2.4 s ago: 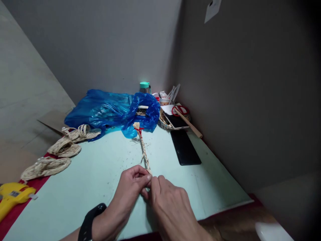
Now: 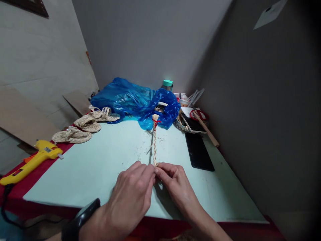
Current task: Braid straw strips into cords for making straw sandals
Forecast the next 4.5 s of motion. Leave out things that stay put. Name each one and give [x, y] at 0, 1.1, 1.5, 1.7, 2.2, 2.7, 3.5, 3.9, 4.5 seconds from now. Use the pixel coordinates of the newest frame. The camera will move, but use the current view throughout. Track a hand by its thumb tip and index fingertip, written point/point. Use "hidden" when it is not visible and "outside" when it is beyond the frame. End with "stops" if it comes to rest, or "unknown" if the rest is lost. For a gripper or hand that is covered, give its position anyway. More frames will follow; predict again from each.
braided straw cord: [154, 153] [156, 154] [153, 154] [154, 154] [154, 158] [152, 160] [150, 157] [151, 157] [152, 156]
left hand: [151, 176]/[153, 185] [162, 174]/[162, 178] [158, 176]/[156, 175] [155, 173]/[153, 175] [155, 171]/[153, 176] [155, 174]/[154, 176] [149, 174]/[152, 174] [147, 176]/[150, 173] [151, 195]/[157, 183]
right hand: [156, 168]/[156, 183] [156, 168]/[158, 180] [155, 169]/[155, 166] [156, 170]/[156, 167] [163, 176]/[162, 181] [159, 196]/[147, 184] [150, 173]/[147, 177] [151, 173]/[152, 182] [153, 175]/[153, 181]

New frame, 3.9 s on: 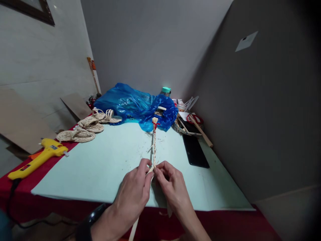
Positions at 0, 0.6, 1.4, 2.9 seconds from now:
left hand: [151, 170]/[153, 168] [155, 186]/[160, 176] [160, 171]/[158, 180] [149, 177]/[148, 188]
right hand: [155, 167]/[156, 176] [157, 168]/[156, 174] [163, 176]/[160, 180] [153, 169]/[157, 183]

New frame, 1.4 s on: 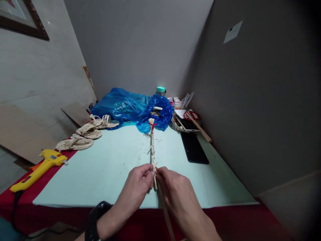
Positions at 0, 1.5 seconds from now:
left hand: [157, 171]/[155, 181] [146, 179]/[145, 190]
right hand: [161, 177]/[158, 181] [149, 170]/[154, 184]

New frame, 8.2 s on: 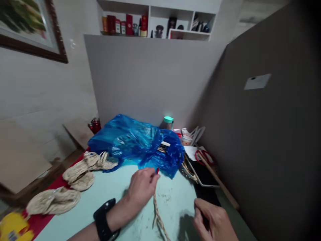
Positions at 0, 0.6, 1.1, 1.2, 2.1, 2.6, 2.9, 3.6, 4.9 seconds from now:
braided straw cord: [157, 214] [153, 220] [158, 209] [159, 209] [165, 211] stops
red tie string: [157, 172] [159, 179] [160, 176] [160, 174] [168, 182] [161, 179] [164, 181] [163, 172] [162, 174]
left hand: [157, 174]/[156, 184] [151, 183]/[153, 186] [152, 174]/[155, 178] [152, 173]/[155, 177] [167, 177]/[159, 176] [156, 176]/[161, 176] [160, 183]/[168, 180] [156, 174]/[157, 183] unknown

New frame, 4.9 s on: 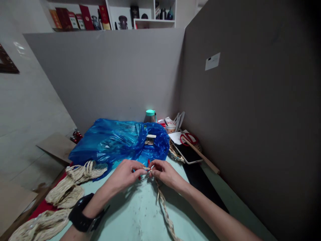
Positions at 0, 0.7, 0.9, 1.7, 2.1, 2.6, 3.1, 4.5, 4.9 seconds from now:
red tie string: [149, 164] [149, 164] [149, 165] [149, 166] [144, 175] [143, 166] [146, 163] [143, 160] [138, 164]
right hand: [153, 174]/[148, 172] [152, 174]/[149, 171] [152, 176]/[149, 172] [152, 176]/[151, 174] [153, 179]/[149, 179] [154, 175]/[150, 176] [154, 176]/[151, 179] [154, 170]/[152, 172] [152, 164]/[152, 173]

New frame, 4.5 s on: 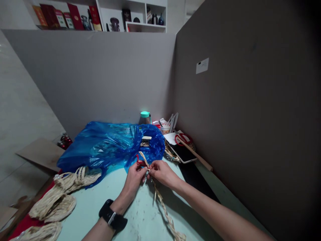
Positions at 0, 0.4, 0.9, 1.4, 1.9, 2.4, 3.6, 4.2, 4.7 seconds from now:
braided straw cord: [157, 193] [158, 191] [164, 191] [168, 186] [165, 189] [165, 198] [160, 204] [159, 198] [161, 203]
red tie string: [139, 163] [134, 166] [142, 167] [142, 163] [144, 167] [141, 162] [143, 168] [146, 166] [145, 166]
left hand: [150, 167]/[149, 168] [146, 166]/[145, 168] [150, 170]/[146, 174] [151, 163]/[152, 165] [148, 162]/[149, 163] [146, 163]/[149, 164] [144, 175]/[136, 170] [143, 174]/[148, 175] [147, 179]/[147, 182]
right hand: [150, 172]/[148, 174] [149, 166]/[148, 175] [151, 166]/[152, 174] [147, 169]/[151, 176] [145, 170]/[150, 177] [147, 174]/[153, 181] [148, 176]/[147, 181] [149, 173]/[147, 179] [151, 178]/[149, 179]

